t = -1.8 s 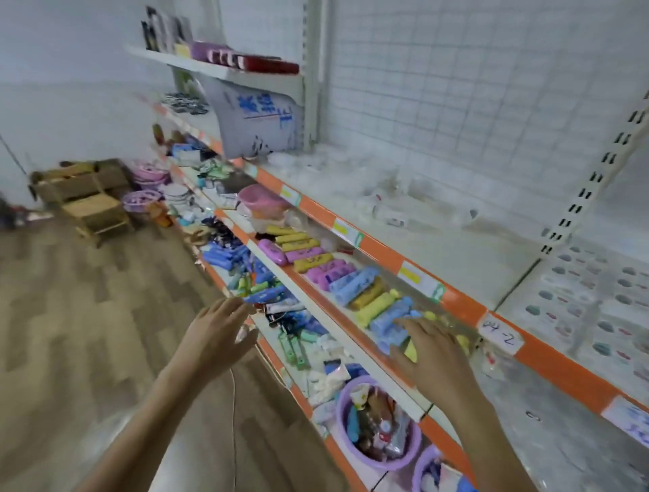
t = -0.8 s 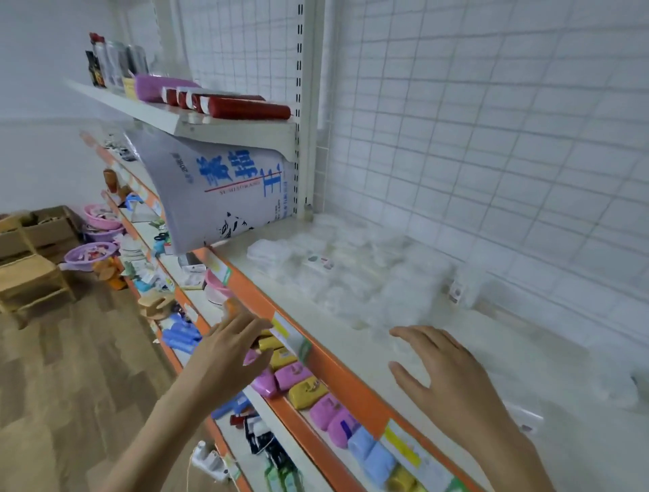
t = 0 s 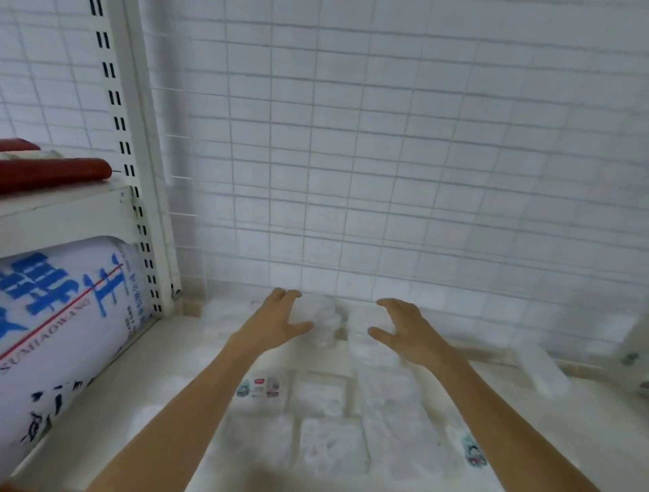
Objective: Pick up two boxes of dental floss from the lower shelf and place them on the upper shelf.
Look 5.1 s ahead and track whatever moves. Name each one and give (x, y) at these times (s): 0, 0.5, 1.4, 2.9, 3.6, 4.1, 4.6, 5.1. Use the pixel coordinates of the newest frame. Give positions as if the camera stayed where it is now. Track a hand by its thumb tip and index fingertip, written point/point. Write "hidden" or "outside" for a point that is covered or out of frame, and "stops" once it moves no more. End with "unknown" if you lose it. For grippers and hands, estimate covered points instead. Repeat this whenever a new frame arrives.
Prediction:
clear dental floss box: (316, 315) (318, 320) (307, 354) outside outside outside outside outside
clear dental floss box: (367, 321) (369, 325) (400, 356) hidden hidden outside outside outside
left hand: (313, 323)/(301, 292) (315, 331)/(305, 300) (307, 348)/(308, 342) outside outside outside outside outside
right hand: (369, 327)/(377, 297) (377, 339)/(377, 311) (411, 346)/(402, 343) unknown

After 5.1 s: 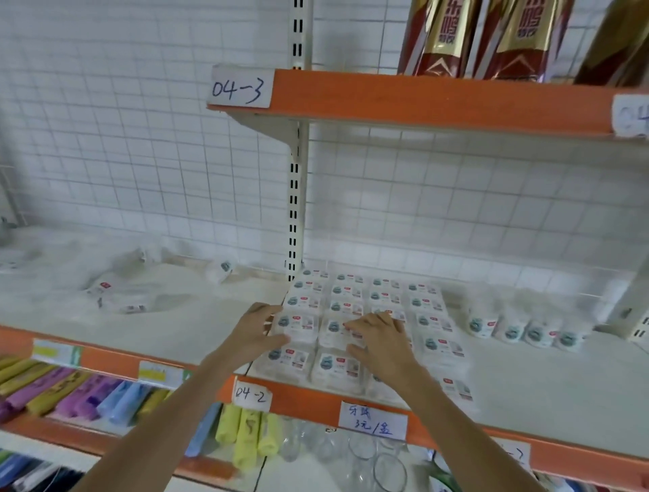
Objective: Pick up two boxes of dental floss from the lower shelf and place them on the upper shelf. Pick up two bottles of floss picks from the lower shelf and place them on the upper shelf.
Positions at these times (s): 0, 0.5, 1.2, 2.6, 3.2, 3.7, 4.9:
clear floss pick bottle: (102, 286) (102, 286) (102, 286) (102, 286) (102, 286) (125, 278) (127, 260)
clear floss pick bottle: (126, 301) (126, 301) (126, 301) (126, 301) (126, 301) (147, 284) (151, 270)
left hand: (289, 338)/(282, 306) (291, 336)/(285, 305) (256, 390)/(260, 368) outside (62, 289)/(78, 262) (115, 290)/(141, 260) (125, 256)/(144, 243)
right hand: (348, 340)/(344, 319) (350, 340)/(345, 317) (386, 450)/(387, 416) outside (97, 305)/(113, 269) (128, 293)/(146, 270) (133, 266)/(164, 247)

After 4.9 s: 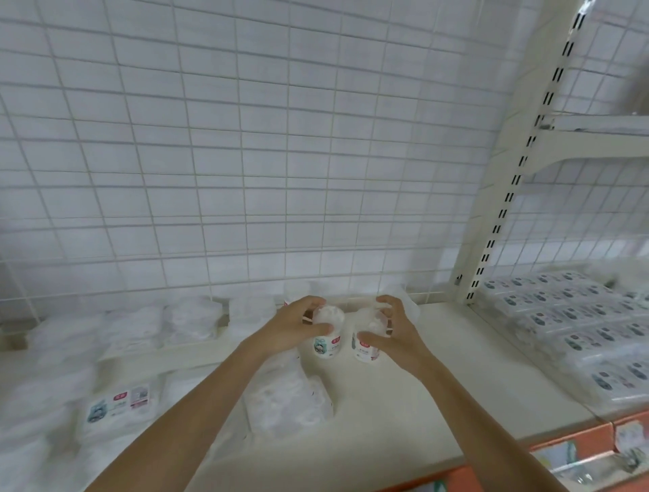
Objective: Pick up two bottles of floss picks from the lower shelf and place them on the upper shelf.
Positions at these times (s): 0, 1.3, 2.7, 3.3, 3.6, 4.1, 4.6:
clear floss pick bottle: (327, 332) outside outside outside outside outside outside
clear floss pick bottle: (368, 335) outside outside outside outside stops
left hand: (333, 327)/(328, 301) outside outside outside outside outside outside
right hand: (355, 338)/(374, 300) outside outside outside outside outside outside

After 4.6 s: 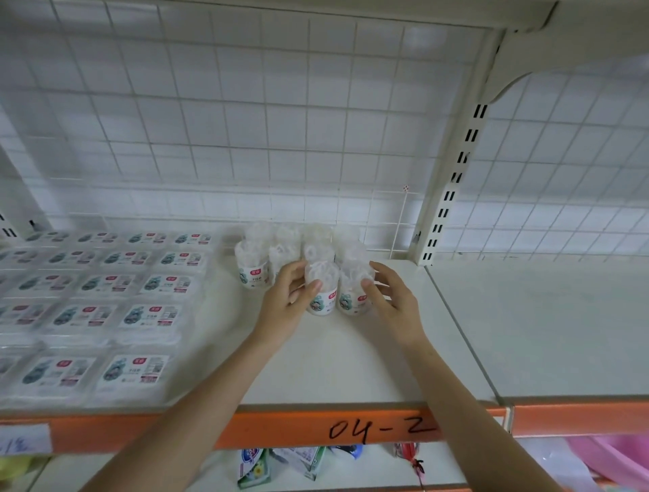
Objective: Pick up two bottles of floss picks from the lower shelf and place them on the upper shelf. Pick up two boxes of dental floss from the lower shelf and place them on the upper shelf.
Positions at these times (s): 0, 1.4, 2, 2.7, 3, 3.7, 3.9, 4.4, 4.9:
left hand: (319, 285)/(313, 266) (317, 287)/(313, 261) (267, 407)/(260, 381) unknown
right hand: (365, 281)/(368, 262) (360, 281)/(367, 262) (412, 434)/(415, 399) outside unknown

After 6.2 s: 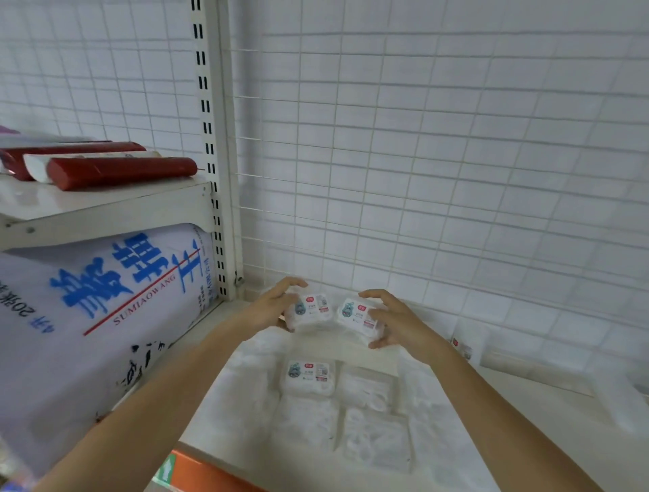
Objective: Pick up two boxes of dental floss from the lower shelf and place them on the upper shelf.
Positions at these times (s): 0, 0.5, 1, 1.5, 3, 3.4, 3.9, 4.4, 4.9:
clear dental floss box: (308, 309) (303, 317) (305, 323) (439, 403) hidden hidden outside outside outside
clear dental floss box: (360, 318) (360, 324) (396, 337) outside hidden hidden outside outside outside
left hand: (298, 297)/(308, 290) (297, 344)/(296, 306) (295, 343)/(298, 295) (423, 433)/(437, 369) unknown
right hand: (367, 315)/(357, 298) (363, 351)/(364, 309) (396, 357)/(401, 308) outside unknown

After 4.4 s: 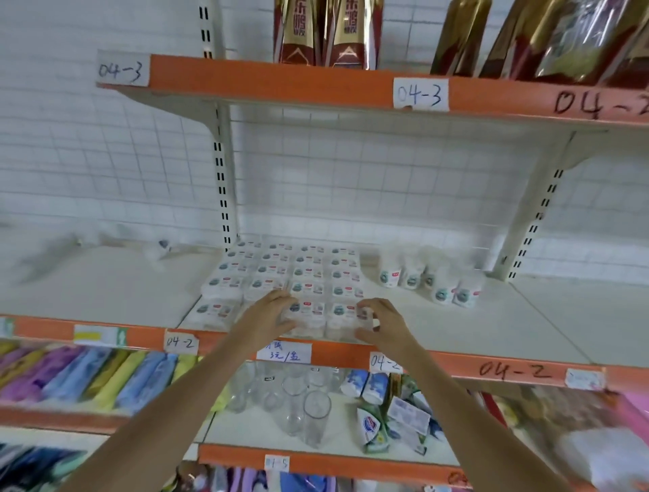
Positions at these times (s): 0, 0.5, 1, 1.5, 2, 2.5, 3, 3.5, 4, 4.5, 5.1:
clear dental floss box: hidden hidden hidden hidden hidden hidden hidden hidden (17, 232) (17, 232) outside
left hand: (297, 321)/(297, 298) (301, 325)/(299, 298) (301, 333)/(296, 292) (212, 407)/(210, 391) outside outside outside outside outside outside outside
right hand: (355, 335)/(357, 308) (354, 333)/(356, 307) (350, 337)/(360, 299) (359, 452)/(359, 428) outside outside outside outside outside outside/(20, 227) outside

